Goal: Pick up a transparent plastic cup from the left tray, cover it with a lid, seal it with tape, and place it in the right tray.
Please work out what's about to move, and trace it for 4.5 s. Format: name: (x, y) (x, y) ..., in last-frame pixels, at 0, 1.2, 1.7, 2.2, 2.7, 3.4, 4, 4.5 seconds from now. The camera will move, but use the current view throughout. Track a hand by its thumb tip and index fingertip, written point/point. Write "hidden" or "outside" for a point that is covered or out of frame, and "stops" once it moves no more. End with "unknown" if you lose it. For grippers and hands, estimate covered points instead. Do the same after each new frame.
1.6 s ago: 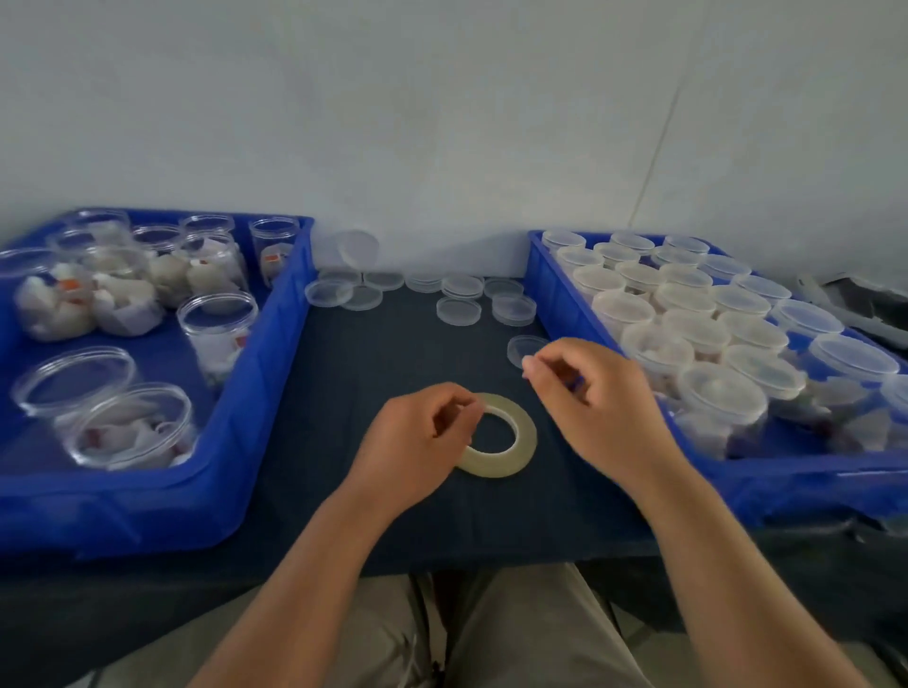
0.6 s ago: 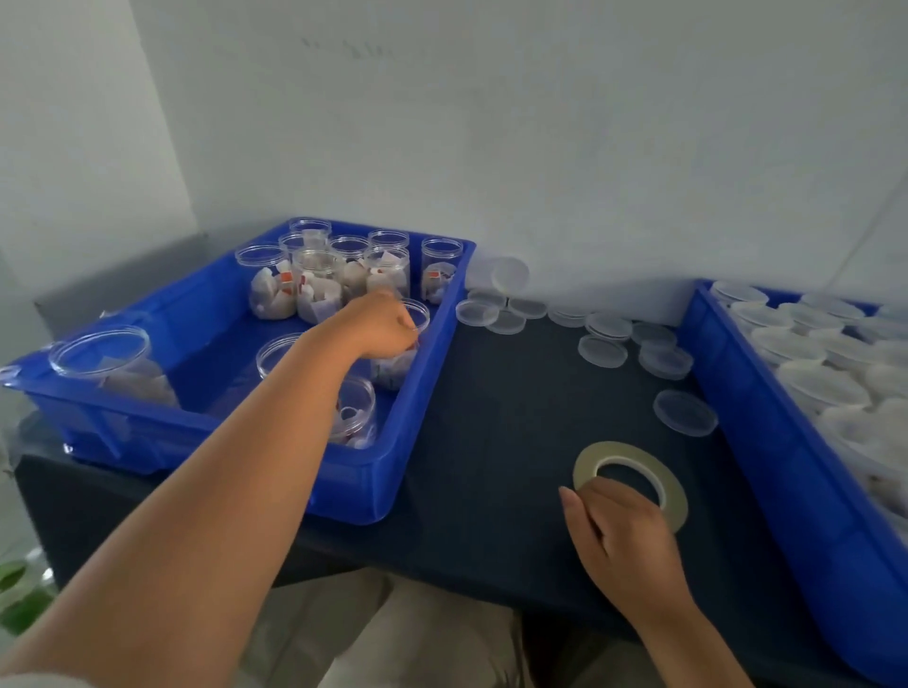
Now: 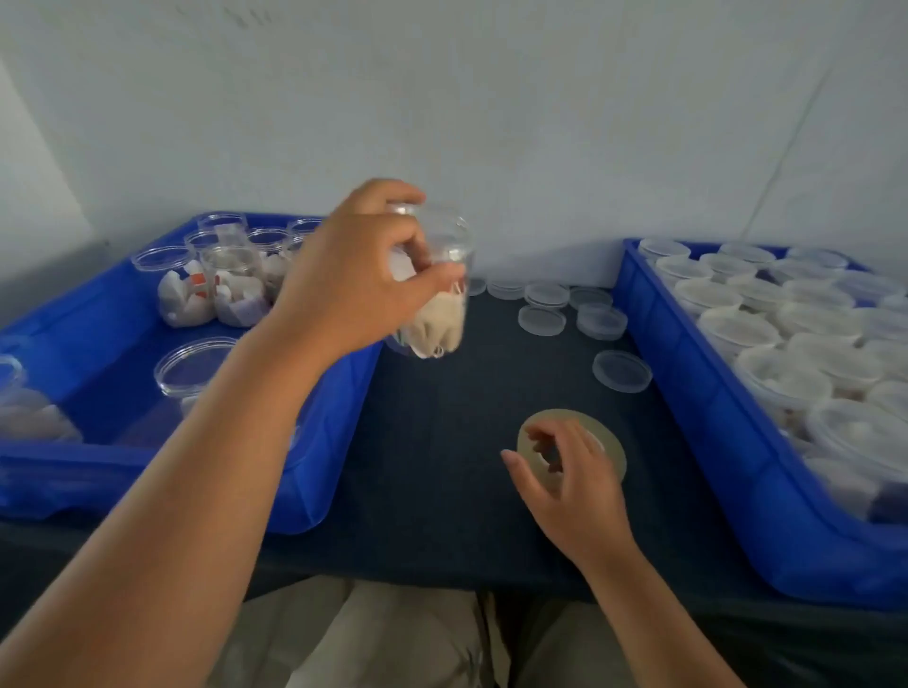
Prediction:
clear plastic cup with tea bags: (430, 284) (562, 410) (543, 423) (529, 430) hidden hidden hidden hidden
translucent round lid: (621, 372) hidden (453, 418) (513, 340) (558, 412) (543, 418) (543, 416) (537, 425)
left hand: (459, 272)/(423, 281) (548, 398)/(531, 355) (458, 413)/(428, 387) (532, 351)/(525, 336) (633, 466)/(559, 398) (618, 439)/(541, 402) (603, 419)/(553, 378) (569, 421)/(560, 404)
right hand: (505, 450)/(522, 434) (510, 449)/(579, 374) (496, 470)/(557, 385) (489, 478)/(547, 383) (480, 492)/(519, 414) (481, 492)/(507, 418) (487, 468)/(514, 416) (484, 486)/(513, 418)

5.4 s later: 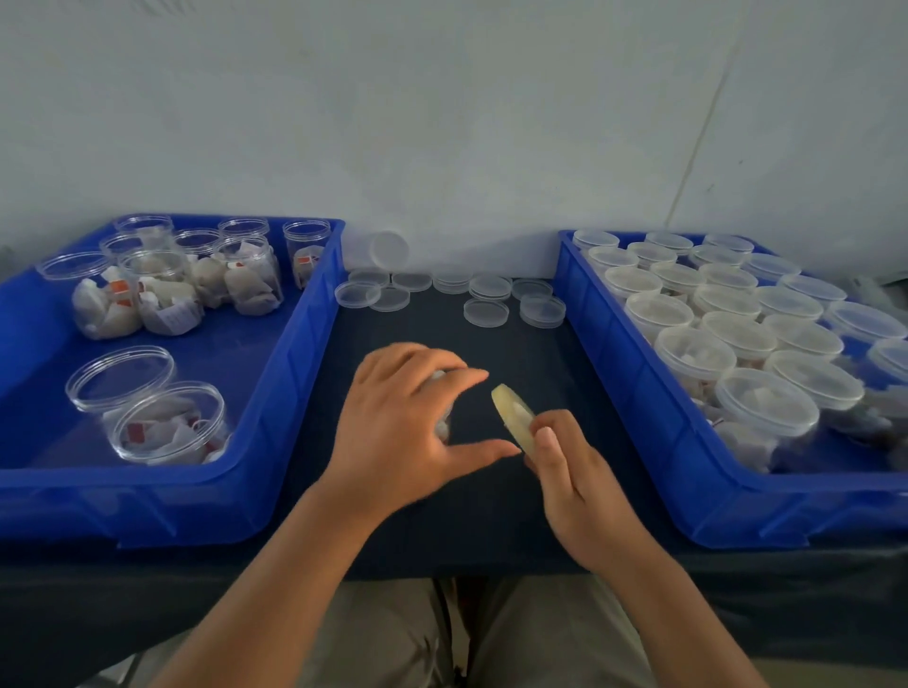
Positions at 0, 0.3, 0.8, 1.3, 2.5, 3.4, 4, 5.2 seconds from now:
clear plastic cup with tea bags: (437, 409) (408, 411) (409, 433) (414, 445) (412, 445) (418, 459) (404, 461) (386, 459)
translucent round lid: (430, 376) (409, 389) (408, 393) (427, 390) (431, 394) (432, 401) (427, 403) (423, 406)
roll of yellowish tape: (516, 421) (501, 423) (458, 446) (462, 456) hidden hidden (493, 441) (478, 430)
left hand: (508, 433)/(471, 372) (495, 423)/(495, 405) (418, 428)/(370, 374) (441, 398)/(412, 338) (435, 393)/(425, 354) (433, 382)/(418, 363) (417, 382)/(431, 378) (409, 373)/(420, 415)
right hand: (546, 432)/(520, 438) (518, 445)/(502, 438) (475, 446)/(451, 439) (451, 420)/(447, 424) (459, 426)/(449, 415) (467, 421)/(466, 448) (487, 430)/(463, 397) (466, 426)/(456, 385)

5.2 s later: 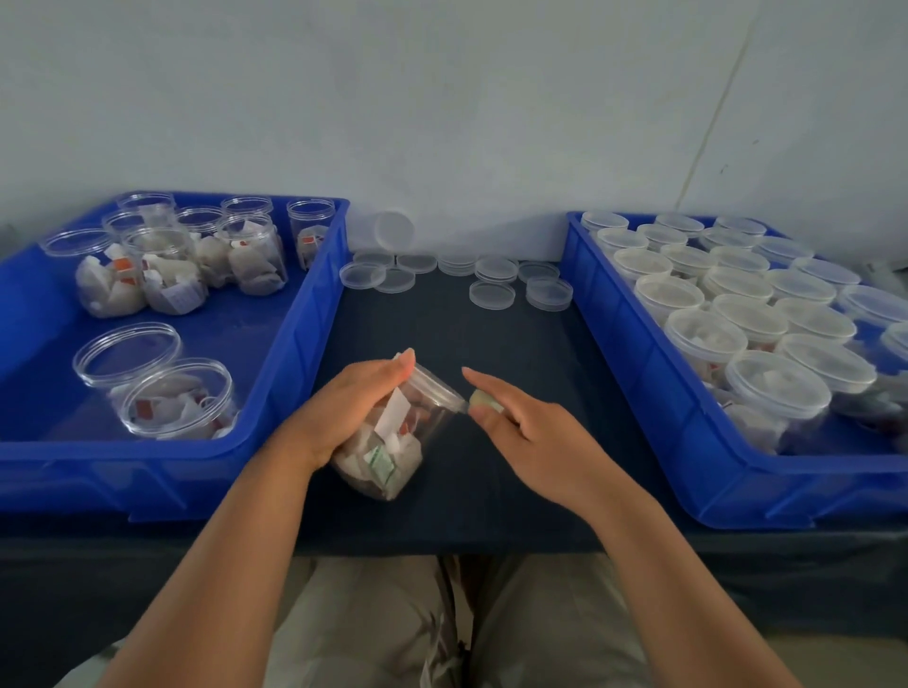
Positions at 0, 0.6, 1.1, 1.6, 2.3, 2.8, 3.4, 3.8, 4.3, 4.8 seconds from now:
clear plastic cup with tea bags: (394, 437) (416, 431) (433, 413) (423, 424) (429, 430) (433, 428) (389, 380) (414, 410) (426, 421) (428, 424)
translucent round lid: (431, 384) (437, 375) (451, 376) (450, 371) (444, 373) (456, 371) (393, 330) (413, 359) (426, 370) (428, 371)
roll of yellowish tape: (490, 406) (493, 411) (496, 415) (496, 405) (495, 412) (504, 437) (522, 482) (566, 417) (541, 422) (541, 422)
left hand: (418, 350)/(428, 394) (408, 356)/(439, 370) (479, 373)/(432, 336) (441, 340)/(449, 349) (478, 381)/(434, 337) (463, 361)/(450, 332) (425, 319)/(387, 313) (431, 359)/(402, 342) (387, 353)/(410, 350) (388, 347)/(418, 336)
right hand: (474, 405)/(464, 364) (481, 402)/(469, 387) (473, 401)/(463, 409) (481, 404)/(482, 367) (464, 409)/(479, 377) (482, 400)/(484, 430) (491, 495)/(528, 550) (530, 446)/(501, 390) (411, 404)/(472, 318) (437, 381)/(447, 330)

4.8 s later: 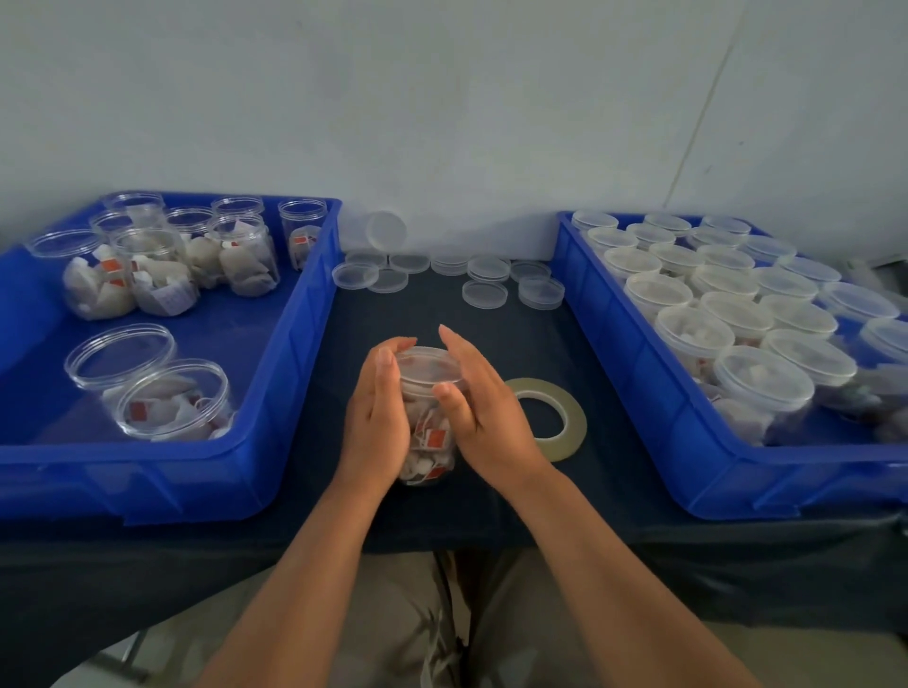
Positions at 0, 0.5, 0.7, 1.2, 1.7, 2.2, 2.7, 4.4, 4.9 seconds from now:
clear plastic cup with tea bags: (426, 421) (601, 356) (827, 344) outside (850, 390) (839, 383) (838, 371) stops
translucent round lid: (426, 369) (649, 306) (878, 285) outside (874, 346) (858, 343) (855, 333) stops
clear plastic cup with tea bags: (177, 407) (177, 407) (177, 407) (177, 407) (177, 407) (177, 407) (177, 407) (448, 394) (445, 385)
left hand: (385, 346)/(414, 335) (407, 347)/(434, 328) (420, 374)/(451, 374) (434, 395)/(458, 404) (438, 398)/(460, 402) (441, 400)/(460, 410) (450, 379)/(462, 392) (462, 329)/(461, 344) (423, 276)/(392, 245)
right hand: (434, 379)/(443, 329) (595, 347)/(616, 248) (815, 316)/(865, 252) outside (832, 353)/(884, 342) (833, 376)/(849, 364) (484, 347)/(484, 384) (403, 458)/(462, 351) unknown

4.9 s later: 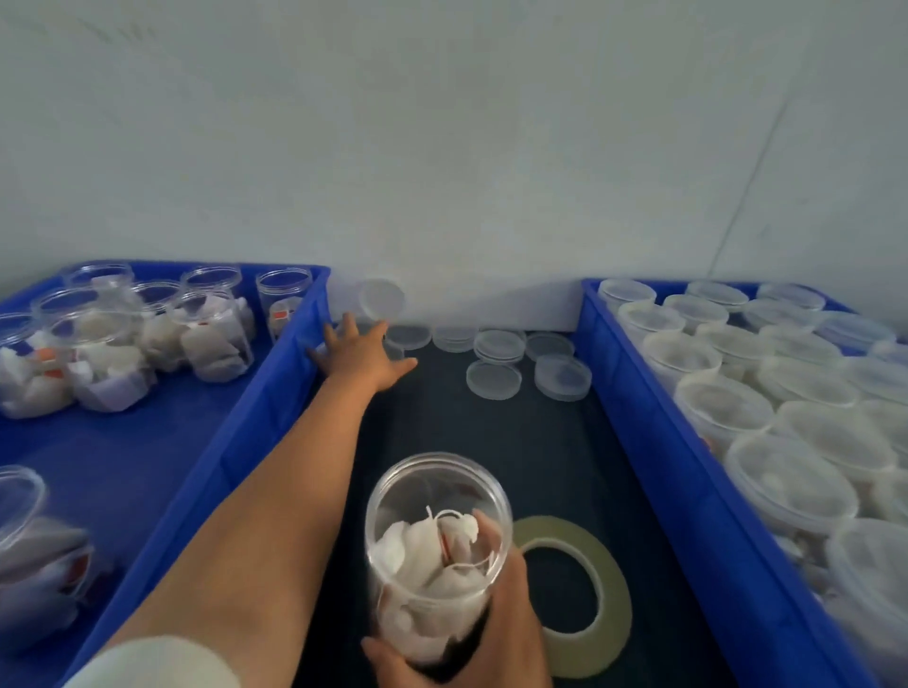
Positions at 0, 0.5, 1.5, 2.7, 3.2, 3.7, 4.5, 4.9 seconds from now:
clear plastic cup with tea bags: (407, 599) (417, 552) (441, 638) outside outside outside outside outside
translucent round lid: (337, 379) (338, 395) (338, 599) (423, 686) (454, 626) (413, 651) (413, 608) (414, 629)
translucent round lid: (358, 350) (363, 361) (344, 453) stops
translucent round lid: (407, 336) (418, 366) (421, 447) stops
left hand: (417, 360)/(384, 320) (416, 394)/(414, 382) (400, 614)/(325, 526) outside/(481, 665) (517, 613)/(493, 562) outside/(442, 518) (496, 619)/(423, 505) (487, 634)/(437, 560)

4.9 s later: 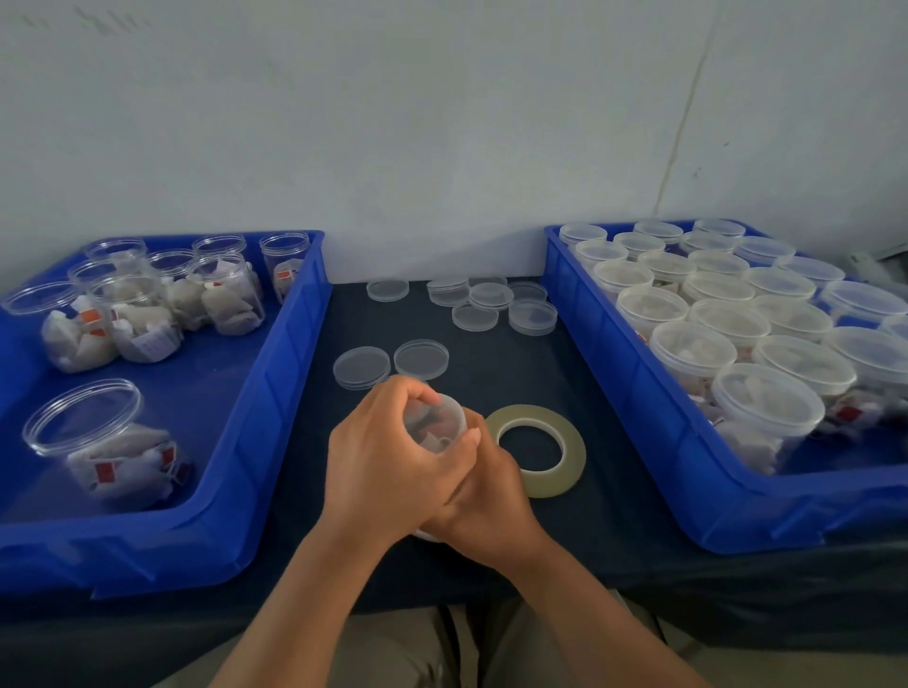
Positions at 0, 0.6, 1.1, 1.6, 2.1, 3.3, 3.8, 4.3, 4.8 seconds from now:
roll of yellowish tape: (532, 450) (514, 450) (521, 435) (496, 480) (495, 453) hidden (494, 458) (486, 454) (479, 451)
clear plastic cup with tea bags: (434, 461) (416, 476) (395, 477) (395, 477) (395, 477) (416, 486) (401, 494) (401, 495) (393, 509)
translucent round lid: (430, 421) (416, 414) (405, 419) (405, 419) (405, 419) (433, 406) (423, 416) (429, 422) (415, 426)
left hand: (477, 431)/(441, 398) (467, 440)/(437, 387) (478, 441)/(437, 366) (481, 449)/(478, 444) (418, 451)/(404, 429) (454, 420)/(421, 389) (424, 411)/(419, 404) (412, 419)/(423, 399) (448, 426)/(403, 387)
right hand: (391, 488)/(428, 403) (476, 498)/(495, 433) (524, 454)/(529, 459) (499, 478)/(482, 445) (489, 469)/(469, 471) (462, 421)/(465, 441) (460, 446)/(453, 441) (464, 429)/(459, 437) (449, 436)/(450, 438)

